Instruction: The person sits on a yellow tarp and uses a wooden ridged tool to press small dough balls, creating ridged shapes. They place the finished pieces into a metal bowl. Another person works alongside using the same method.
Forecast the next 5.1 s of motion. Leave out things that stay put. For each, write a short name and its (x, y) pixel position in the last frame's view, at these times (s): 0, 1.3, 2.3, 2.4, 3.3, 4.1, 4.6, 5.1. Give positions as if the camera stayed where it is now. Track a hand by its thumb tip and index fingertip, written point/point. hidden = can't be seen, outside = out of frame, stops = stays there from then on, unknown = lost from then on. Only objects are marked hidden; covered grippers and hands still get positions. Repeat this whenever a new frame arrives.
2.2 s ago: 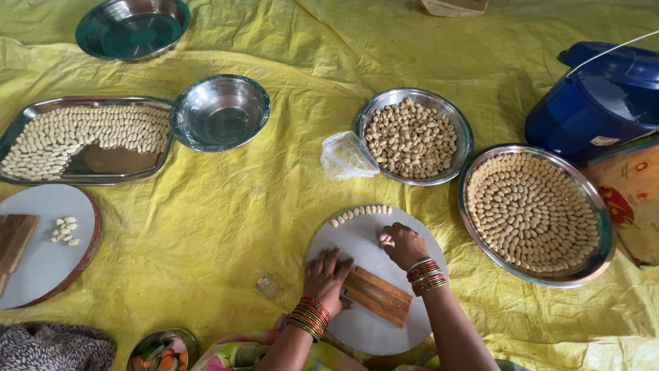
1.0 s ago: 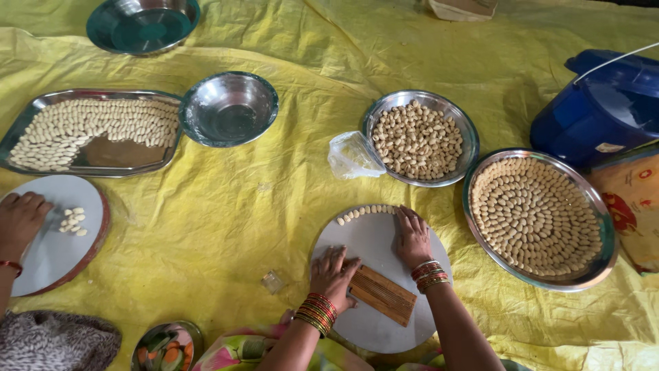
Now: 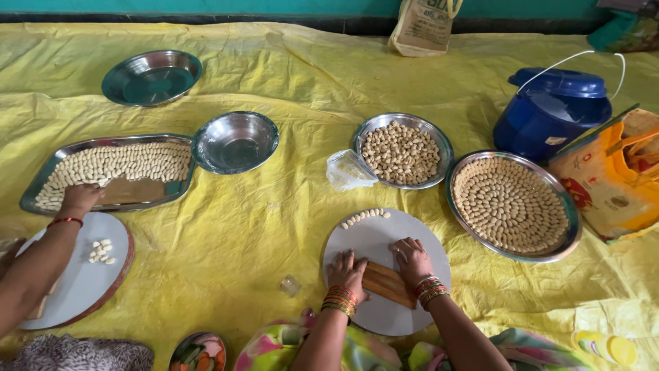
small dough piece: hidden hidden (383, 223) (383, 223) (383, 223) (379, 229) (395, 240) (399, 245)
small dough piece: hidden (380, 211) (380, 218) (380, 218) (380, 218) (379, 223) (394, 237) (419, 191)
right hand: (398, 255)/(393, 249) (384, 219)/(384, 206) (405, 211)/(397, 202) (400, 187)/(397, 168) (404, 261)/(395, 255) (387, 235)/(378, 226) (397, 246)/(394, 240) (413, 202)/(414, 188)

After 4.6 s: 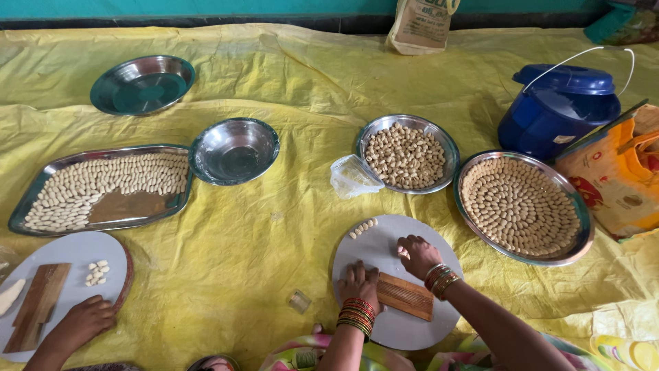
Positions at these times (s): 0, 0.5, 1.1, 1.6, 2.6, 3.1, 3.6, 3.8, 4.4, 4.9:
small dough piece: (370, 224) (370, 224) (370, 224) (370, 224) (370, 224) (370, 224) (370, 224) (370, 224) (371, 222) (374, 237)
small dough piece: (375, 221) (375, 221) (375, 221) (375, 221) (391, 246) (427, 188) hidden hidden hidden hidden
small dough piece: (402, 250) (407, 256) (408, 260) (420, 186) hidden hidden hidden hidden hidden hidden
small dough piece: (401, 247) (424, 199) hidden hidden hidden hidden hidden hidden hidden hidden
right hand: (404, 256)/(400, 250) (419, 210)/(419, 196) (414, 264)/(405, 257) (430, 198)/(423, 192) (399, 255)/(391, 245) (431, 200)/(425, 195) (384, 232)/(369, 217) (383, 234)/(372, 222) (380, 239)/(371, 219) (378, 243)/(371, 233)

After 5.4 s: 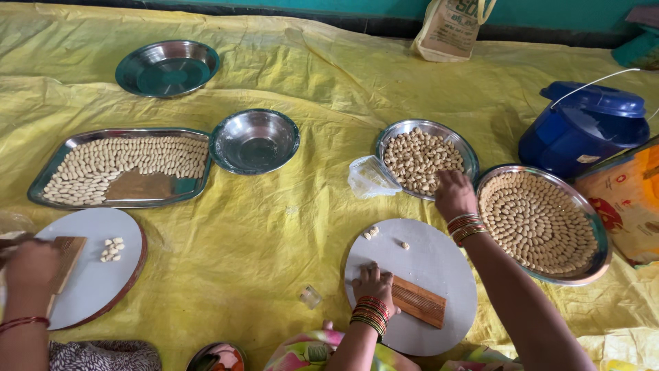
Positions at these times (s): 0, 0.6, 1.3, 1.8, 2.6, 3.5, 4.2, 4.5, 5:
small dough piece: (376, 229) (376, 229) (376, 229) (380, 232) (396, 260) hidden hidden hidden hidden
small dough piece: (405, 245) (399, 258) hidden hidden hidden hidden hidden hidden hidden
right hand: (441, 186)/(436, 175) (401, 265)/(396, 255) (420, 215)/(414, 202) (388, 248)/(379, 229) (403, 267)/(394, 259) (378, 249)/(360, 237) (419, 256)/(421, 255) (457, 177)/(458, 168) (420, 267)/(418, 265)

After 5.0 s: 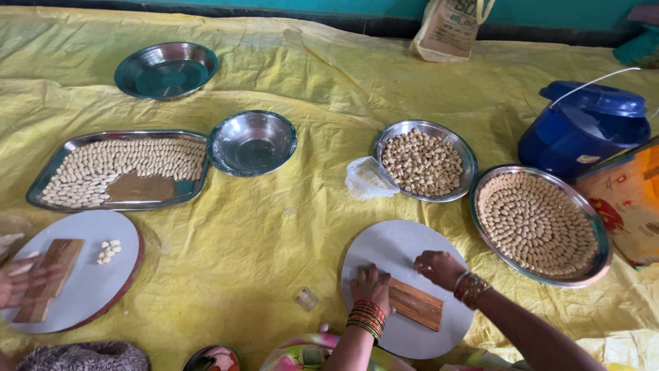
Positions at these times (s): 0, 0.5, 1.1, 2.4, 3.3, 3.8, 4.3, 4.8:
ridged wooden board: (411, 304) (410, 307) (405, 288) (391, 289) (391, 289) (403, 288) (406, 289) (366, 262)
steel bowl of ridged dough pieces: (424, 161) (424, 161) (424, 161) (424, 161) (424, 161) (423, 165) (418, 167) (426, 179)
small clear plastic bag: (370, 179) (370, 179) (370, 179) (334, 225) (334, 233) (347, 222) stops
left hand: (391, 311)/(385, 275) (388, 318)/(383, 277) (390, 317)/(378, 267) (377, 284)/(344, 261) (360, 263)/(329, 252) (374, 267)/(354, 253) (391, 308)/(391, 275) (378, 285)/(346, 259)
right hand: (419, 267)/(417, 266) (446, 223)/(446, 215) (435, 226)/(435, 196) (346, 247)/(338, 224) (339, 252)/(341, 246) (434, 199)/(436, 203) (422, 197)/(424, 200) (458, 216)/(458, 216)

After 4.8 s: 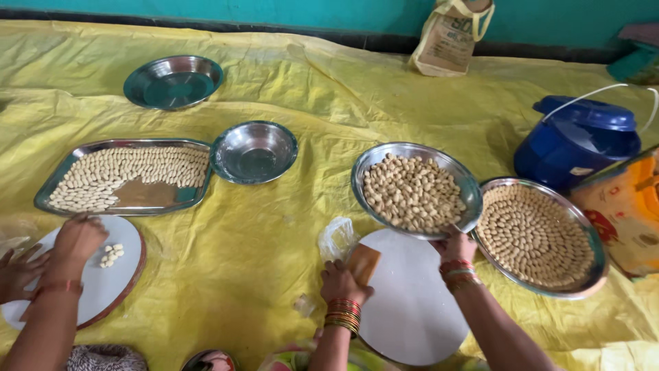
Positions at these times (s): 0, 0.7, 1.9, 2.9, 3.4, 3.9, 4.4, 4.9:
ridged wooden board: (358, 270) (326, 265) (325, 254) stops
steel bowl of ridged dough pieces: (416, 191) (413, 287) (414, 293) (412, 283) (407, 280) (409, 281) (406, 281) (404, 277)
left hand: (370, 292)/(339, 266) (342, 271)/(309, 272) (362, 256)/(354, 240) (364, 287)/(358, 274) (356, 279)/(351, 273) (354, 276)/(350, 269) stops
right hand: (448, 227)/(449, 226) (471, 307)/(467, 310) (454, 288)/(460, 263) (400, 291)/(395, 278) (399, 289)/(398, 281) (430, 258)/(421, 258) (385, 282)/(386, 270) (381, 277)/(380, 271)

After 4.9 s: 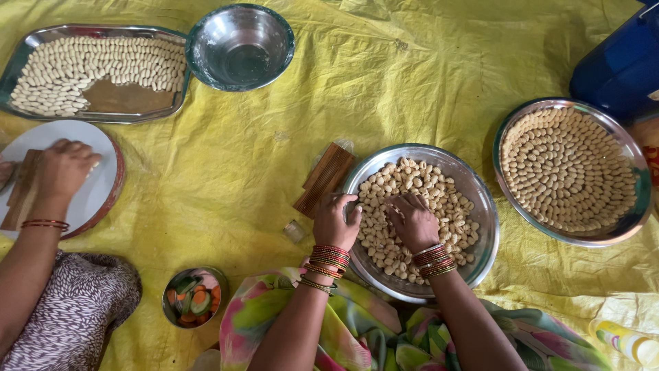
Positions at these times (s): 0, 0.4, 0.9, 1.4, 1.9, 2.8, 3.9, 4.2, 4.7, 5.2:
right hand: (390, 209)/(390, 202) (388, 210)/(386, 206) (427, 197)/(420, 194) (392, 216)/(396, 207) (389, 214)/(397, 209) (409, 203)/(407, 200) (399, 211)/(404, 211) (397, 212)/(399, 204) (387, 218)/(390, 212) (383, 219)/(389, 211)

